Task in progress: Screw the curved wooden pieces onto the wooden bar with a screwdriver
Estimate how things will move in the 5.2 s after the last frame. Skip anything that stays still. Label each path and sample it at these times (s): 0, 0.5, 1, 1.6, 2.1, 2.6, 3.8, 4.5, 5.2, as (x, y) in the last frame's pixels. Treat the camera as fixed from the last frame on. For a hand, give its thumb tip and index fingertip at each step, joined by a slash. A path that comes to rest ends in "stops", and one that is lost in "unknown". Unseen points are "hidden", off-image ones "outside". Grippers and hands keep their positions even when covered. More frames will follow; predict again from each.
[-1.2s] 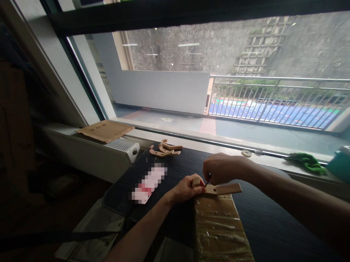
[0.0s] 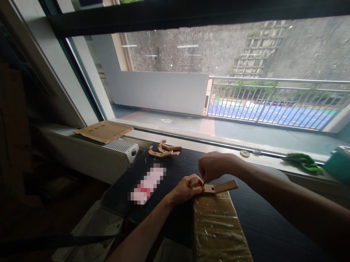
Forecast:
right hand: (208, 183)/(208, 181) (213, 179)/(208, 180) (213, 182)/(207, 178) (212, 179)/(205, 179) (210, 179)/(204, 178) (208, 182)/(203, 177) (210, 178)/(205, 180) stops

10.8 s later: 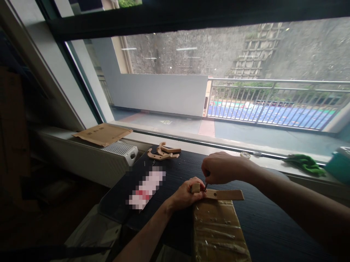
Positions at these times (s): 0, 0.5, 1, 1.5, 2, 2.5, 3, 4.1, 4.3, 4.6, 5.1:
right hand: (211, 178)/(209, 180) (211, 180)/(210, 180) (211, 179)/(209, 181) (210, 177)/(210, 181) (213, 178)/(210, 182) (213, 177)/(210, 181) (210, 179)/(210, 182) (209, 181)/(208, 186) (205, 183)/(208, 185) (211, 182)/(210, 185) (210, 176)/(208, 181)

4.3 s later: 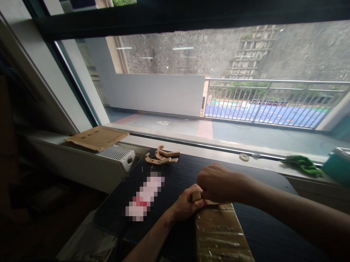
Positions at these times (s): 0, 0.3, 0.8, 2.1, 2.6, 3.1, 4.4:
small black-handled screwdriver: (207, 194) (208, 191) (207, 189) (207, 190) (207, 190) (207, 191) (210, 186)
right hand: (207, 192)/(210, 194) (213, 191)/(212, 194) (211, 185)/(210, 190) (213, 186)/(212, 189) (211, 186)/(210, 191) (211, 186)/(211, 190) (215, 187)/(210, 187)

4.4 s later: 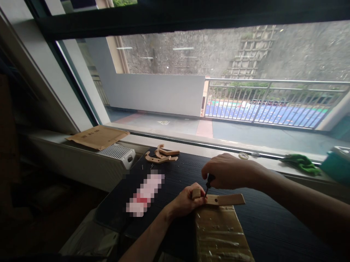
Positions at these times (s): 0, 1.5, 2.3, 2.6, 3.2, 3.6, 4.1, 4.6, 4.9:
small black-handled screwdriver: (209, 183) (212, 183) (217, 162) (215, 169) (227, 191) (219, 191) (210, 192) (209, 192) (210, 187)
right hand: (214, 183)/(209, 184) (215, 179)/(223, 186) (219, 164)/(219, 163) (215, 172)/(214, 169) (236, 190)/(227, 192) (228, 190)/(223, 196) (221, 190)/(219, 197) (216, 192)/(216, 197) (215, 188)/(210, 188)

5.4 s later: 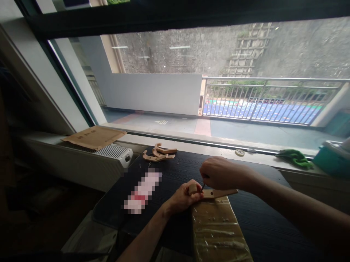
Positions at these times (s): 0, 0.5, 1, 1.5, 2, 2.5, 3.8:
right hand: (209, 179)/(211, 184) (209, 182)/(206, 182) (206, 177)/(207, 180) (205, 178)/(207, 184) (209, 182)/(209, 186) (207, 185)/(207, 189) (209, 181)/(208, 184)

